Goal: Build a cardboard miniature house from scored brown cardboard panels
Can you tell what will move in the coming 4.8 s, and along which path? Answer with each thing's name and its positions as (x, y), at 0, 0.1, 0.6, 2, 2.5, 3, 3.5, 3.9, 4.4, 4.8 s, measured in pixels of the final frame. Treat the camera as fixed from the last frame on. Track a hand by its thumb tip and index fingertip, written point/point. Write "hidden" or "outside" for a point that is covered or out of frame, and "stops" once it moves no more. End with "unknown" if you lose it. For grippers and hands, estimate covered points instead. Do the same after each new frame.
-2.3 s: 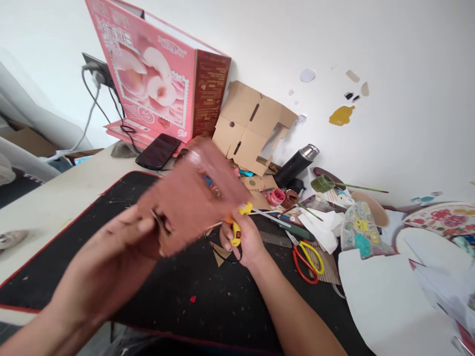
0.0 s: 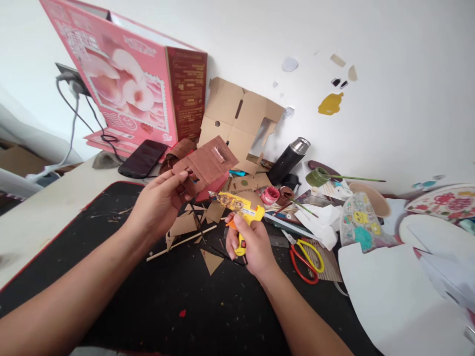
brown scored cardboard wall panel: (205, 166) (206, 172) (220, 222) (219, 231) stops
yellow hot glue gun: (241, 211) (243, 212) (272, 212) (260, 216) (260, 216) (260, 216) (261, 215) (260, 216) (261, 214) (261, 219)
left hand: (191, 174)/(190, 172) (195, 178)/(194, 176) (209, 209)/(209, 194) (157, 196)/(157, 193) (230, 200)/(227, 195) (234, 197)/(229, 202) (209, 194)/(202, 200) (145, 189)/(131, 199) (192, 201)/(188, 203) (250, 216)/(248, 212)
right hand: (236, 213)/(224, 224) (237, 215)/(226, 225) (267, 212)/(252, 219) (256, 216)/(241, 226) (256, 217)/(241, 225) (257, 218)/(240, 227) (259, 217)/(243, 225) (257, 217)/(242, 225) (259, 216)/(243, 224) (252, 218)/(247, 237)

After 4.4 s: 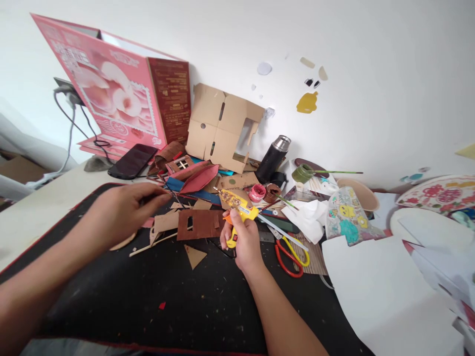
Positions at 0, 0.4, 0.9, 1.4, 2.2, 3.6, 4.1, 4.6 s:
yellow hot glue gun: (239, 207) (238, 212) (238, 215) (234, 216) (236, 209) (232, 211) (232, 212) (228, 214)
left hand: (170, 195)/(169, 199) (226, 208)/(226, 205) (229, 213)/(223, 212) (224, 208)/(219, 209) (119, 196)/(118, 197) (141, 215)/(142, 219) unknown
right hand: (235, 207)/(223, 217) (227, 209)/(226, 230) (225, 212)/(225, 234) (218, 213)/(221, 231) (229, 209)/(221, 220) (223, 211)/(218, 221) (220, 213)/(217, 223) (217, 214)/(215, 226)

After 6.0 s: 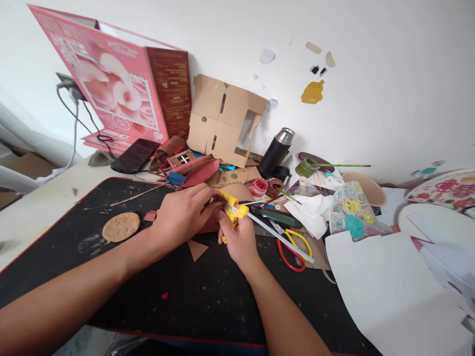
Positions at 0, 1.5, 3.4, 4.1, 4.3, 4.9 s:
brown scored cardboard wall panel: (207, 222) (207, 222) (207, 222) (207, 220) (201, 202) (194, 172)
yellow hot glue gun: (233, 210) (241, 202) (240, 203) (242, 202) (241, 202) (236, 203)
left hand: (217, 200)/(217, 197) (199, 192)/(201, 194) (149, 169)/(151, 178) (209, 211)/(217, 200) (204, 193)/(207, 183) (192, 175)/(189, 171)
right hand: (217, 210)/(219, 222) (230, 202)/(230, 215) (231, 202)/(227, 212) (232, 202)/(229, 216) (231, 201)/(229, 217) (225, 205)/(221, 214)

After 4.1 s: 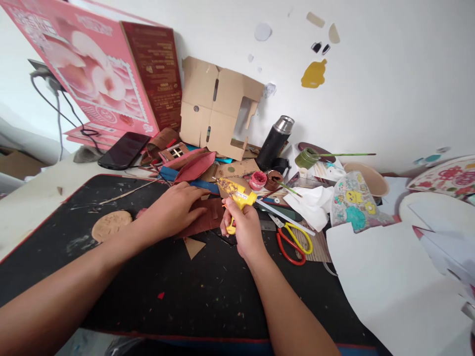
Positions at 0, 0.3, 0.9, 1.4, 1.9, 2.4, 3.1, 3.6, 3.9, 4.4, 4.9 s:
brown scored cardboard wall panel: (202, 217) (193, 198) (183, 165) (181, 163) (182, 163) stops
yellow hot glue gun: (238, 197) (237, 196) (232, 198) (227, 203) (223, 206) (224, 205) (224, 206) (225, 206) (226, 206) stops
left hand: (205, 207)/(213, 195) (197, 188)/(201, 178) (183, 170)/(180, 165) (182, 171)/(180, 164) stops
right hand: (227, 197)/(225, 211) (227, 196)/(225, 213) (220, 201)/(217, 210) (215, 206)/(217, 227) (210, 210)/(210, 224) (210, 211)/(210, 225) (209, 212)/(213, 228) (212, 209)/(209, 221) (214, 208)/(209, 220) (215, 208)/(213, 221) (217, 207)/(220, 231)

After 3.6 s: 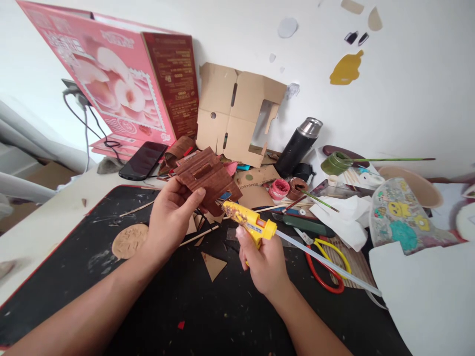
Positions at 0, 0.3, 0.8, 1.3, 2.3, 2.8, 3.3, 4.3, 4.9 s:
yellow hot glue gun: (251, 222) (251, 222) (253, 221) (254, 219) (257, 218) (259, 217) (260, 216) stops
right hand: (237, 228)/(232, 239) (239, 227)/(233, 237) (240, 225)/(237, 239) (242, 224)/(246, 252) (245, 221)/(249, 252) (248, 220)/(252, 253) (248, 220)/(252, 254) (250, 217)/(253, 249) (250, 217)/(251, 245)

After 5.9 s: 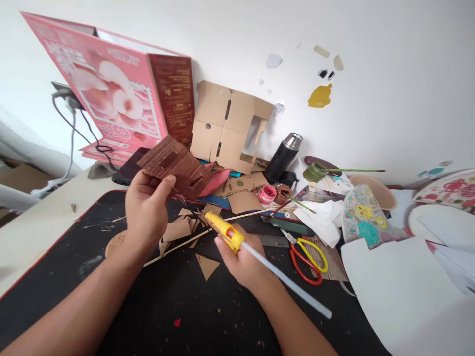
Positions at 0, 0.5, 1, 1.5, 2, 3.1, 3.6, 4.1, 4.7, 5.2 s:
brown scored cardboard wall panel: (177, 168) (161, 161) (153, 156) (165, 162) (183, 172) (197, 181) (199, 183) (199, 183) (207, 190) (207, 190)
yellow hot glue gun: (226, 233) (192, 251) (170, 243) (171, 255) stops
small cardboard strip: (235, 235) (235, 235) (235, 235) (233, 235) (232, 235) (229, 234) (232, 238) (224, 247) (221, 243) (218, 253)
left hand: (178, 175)/(168, 170) (162, 168)/(151, 166) (161, 169)/(146, 165) (173, 173)/(159, 170) (185, 181)/(176, 175) (196, 188)/(191, 183) (198, 188)/(194, 182) (199, 190)/(195, 184) (207, 194)/(202, 190) (207, 194)/(203, 188)
right hand: (217, 238)/(219, 236) (200, 259)/(202, 249) (167, 253)/(183, 236) (227, 233)/(228, 234) (232, 238)/(233, 233) (230, 228)/(228, 241) (232, 228)/(228, 239) (224, 238)/(216, 239) (219, 232)/(215, 237) (215, 250)/(217, 250)

